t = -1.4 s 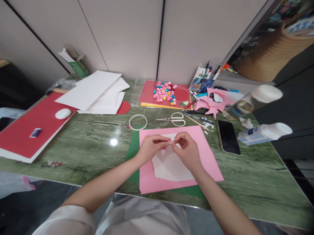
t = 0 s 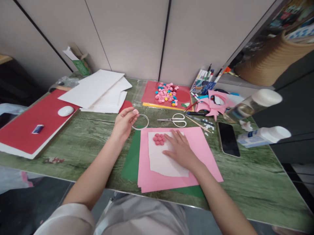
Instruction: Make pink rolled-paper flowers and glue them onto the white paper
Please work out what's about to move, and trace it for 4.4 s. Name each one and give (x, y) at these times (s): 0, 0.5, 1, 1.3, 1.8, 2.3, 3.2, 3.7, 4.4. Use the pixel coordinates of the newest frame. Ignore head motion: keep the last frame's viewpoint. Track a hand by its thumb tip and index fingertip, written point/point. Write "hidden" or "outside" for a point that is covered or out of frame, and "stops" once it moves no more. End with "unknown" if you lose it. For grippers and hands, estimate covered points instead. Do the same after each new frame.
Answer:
small pink rolled-paper piece: (137, 114) (140, 141) (133, 140) (126, 144) (122, 148) (126, 148) (122, 148) (125, 146) (131, 134)
large pink paper sheet: (177, 160) (177, 159) (168, 158) (165, 158) (165, 158) (165, 159) (163, 160) (166, 156) (165, 147)
white paper with pink flower: (168, 154) (168, 153) (161, 153) (157, 153) (157, 153) (157, 153) (154, 154) (156, 151) (156, 144)
green paper sheet: (166, 167) (166, 167) (166, 167) (172, 163) (175, 163) (176, 163) (161, 161) (164, 165) (164, 165)
left hand: (137, 112)/(134, 108) (140, 143)/(140, 139) (134, 141)/(133, 138) (128, 145)/(129, 141) (123, 148)/(123, 145) (128, 148)/(128, 146) (124, 149)/(125, 144) (126, 147)/(126, 142) (133, 136)/(133, 132)
right hand: (164, 152)/(164, 136) (210, 149)/(213, 147) (208, 158)/(205, 156) (209, 160)/(209, 155) (210, 154)/(211, 153) (210, 157)/(210, 159) (199, 157)/(197, 159) (195, 153)/(197, 154) (199, 141)/(200, 140)

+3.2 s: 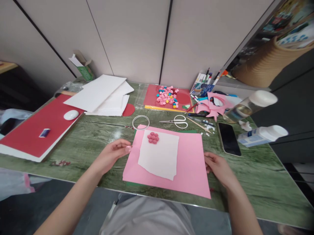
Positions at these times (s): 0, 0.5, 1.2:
small pink rolled-paper piece: (129, 149) (131, 147) (137, 135)
large pink paper sheet: (167, 161) (169, 157) (168, 148)
white paper with pink flower: (159, 154) (160, 151) (161, 144)
left hand: (130, 150)/(130, 145) (132, 148)/(132, 144) (139, 138)/(139, 133)
right hand: (202, 157)/(200, 159) (198, 153)/(199, 154) (201, 141)/(202, 140)

